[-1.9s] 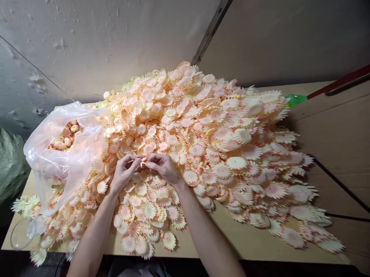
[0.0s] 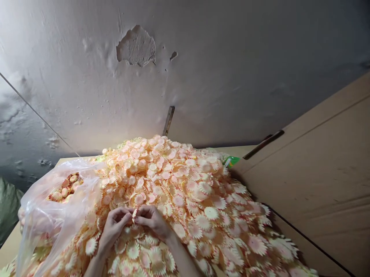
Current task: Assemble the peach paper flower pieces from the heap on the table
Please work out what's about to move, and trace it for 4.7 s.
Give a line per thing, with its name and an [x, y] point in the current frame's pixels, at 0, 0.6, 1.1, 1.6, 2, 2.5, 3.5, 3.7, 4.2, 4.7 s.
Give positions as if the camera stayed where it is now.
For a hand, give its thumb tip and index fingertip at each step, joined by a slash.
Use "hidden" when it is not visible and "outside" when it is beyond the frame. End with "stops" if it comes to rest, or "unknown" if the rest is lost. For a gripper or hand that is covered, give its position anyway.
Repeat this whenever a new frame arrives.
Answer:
small stack of peach paper flower pieces: [134, 215] [132, 213] [133, 212] [131, 213] [127, 210] [134, 204] [135, 206] stops
left hand: [131, 215]/[132, 220] [128, 210]/[130, 214] [128, 209]/[130, 212] [128, 208]/[130, 214] [123, 204]/[124, 210] [128, 205]/[125, 206] [132, 210]/[132, 208] [132, 211]/[132, 208] [134, 212]/[134, 209] [135, 213]/[133, 212]
right hand: [135, 222]/[136, 221] [134, 218]/[131, 223] [136, 215]/[139, 225] [134, 217]/[131, 226] [136, 221]/[135, 230] [139, 206]/[139, 214] [138, 210]/[135, 216] [139, 209]/[136, 216] [141, 207]/[138, 213] [137, 212]/[136, 216]

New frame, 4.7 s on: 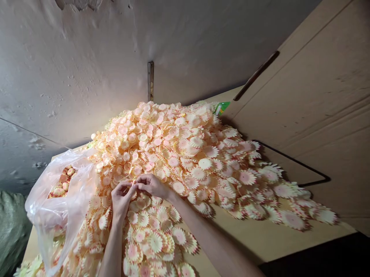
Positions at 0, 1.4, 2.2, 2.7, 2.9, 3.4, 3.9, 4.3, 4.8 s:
small stack of peach paper flower pieces: [134, 183] [127, 183] [116, 183] [116, 185] [117, 185] [119, 184] [119, 184] [118, 185] [122, 187]
loose bunch of peach paper flowers: [156, 236] [156, 236] [151, 243] [155, 210] [154, 204] [154, 213] [149, 178] hidden hidden
left hand: [134, 187]/[133, 186] [119, 182]/[120, 182] [112, 185]/[114, 186] [111, 187]/[114, 189] [112, 186]/[115, 188] [115, 186]/[117, 187] [114, 186]/[117, 185] [114, 186]/[117, 186] [120, 186]/[122, 187]
right hand: [135, 186]/[136, 189] [138, 183]/[143, 189] outside/[125, 233] [140, 233]/[140, 185] outside/[144, 237] [140, 237]/[144, 190] [145, 195]/[135, 189] [146, 146]/[143, 130] [128, 191]/[129, 191]

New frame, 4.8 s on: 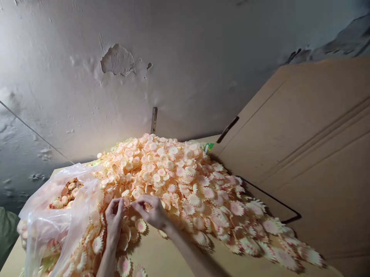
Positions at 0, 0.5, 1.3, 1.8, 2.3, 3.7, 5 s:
small stack of peach paper flower pieces: [127, 202] [135, 201] [135, 200] [136, 202] [134, 202] [134, 202] [129, 199]
left hand: [124, 201]/[125, 204] [133, 204]/[135, 205] [134, 204]/[135, 206] [136, 206]/[135, 205] [131, 204]/[132, 206] [133, 203]/[133, 205] [126, 200]/[127, 199]

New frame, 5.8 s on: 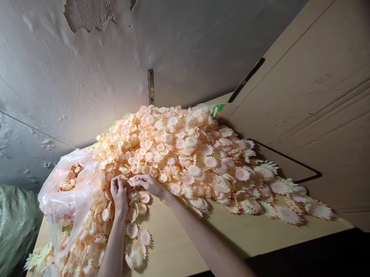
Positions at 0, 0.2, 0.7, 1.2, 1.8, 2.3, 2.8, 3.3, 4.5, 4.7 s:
small stack of peach paper flower pieces: [124, 178] [128, 178] [133, 178] [133, 180] [122, 180] [130, 176] [132, 176] [135, 177] [132, 182] [134, 182]
left hand: [121, 178]/[122, 180] [123, 178]/[122, 179] [131, 181]/[129, 178] [129, 180]/[128, 178] [118, 178]/[116, 176] [125, 179]/[126, 173] [131, 180]/[128, 173] [134, 182]/[135, 177] [125, 180]/[125, 178] [128, 181]/[130, 178]
right hand: [133, 182]/[132, 186] [134, 177]/[135, 183] [134, 178]/[137, 183] [133, 182]/[136, 187] [136, 196]/[137, 199] [136, 181]/[139, 180] [134, 185]/[135, 181] [136, 182]/[135, 180] [138, 183]/[139, 186] [138, 183]/[140, 185]

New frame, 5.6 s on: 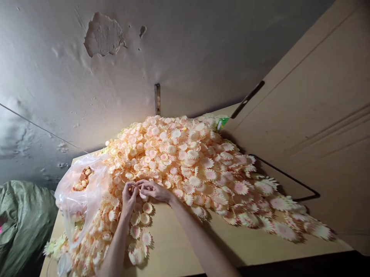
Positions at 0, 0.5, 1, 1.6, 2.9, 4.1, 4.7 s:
left hand: [137, 185]/[136, 186] [135, 185]/[133, 183] [139, 189]/[139, 187] [140, 191]/[141, 190] [142, 190]/[144, 191] outside outside
right hand: [142, 193]/[143, 197] [138, 195]/[140, 194] [140, 197]/[140, 197] [142, 195]/[144, 192] [142, 228]/[141, 228] [183, 224]/[181, 223] [181, 221]/[179, 218]

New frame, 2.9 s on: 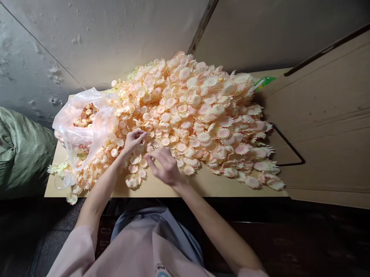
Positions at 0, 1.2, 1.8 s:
left hand: [147, 134]/[147, 136] [129, 212]/[129, 214] [129, 203]/[128, 204]
right hand: [146, 162]/[143, 162] [180, 164]/[177, 163] [178, 162]/[176, 160]

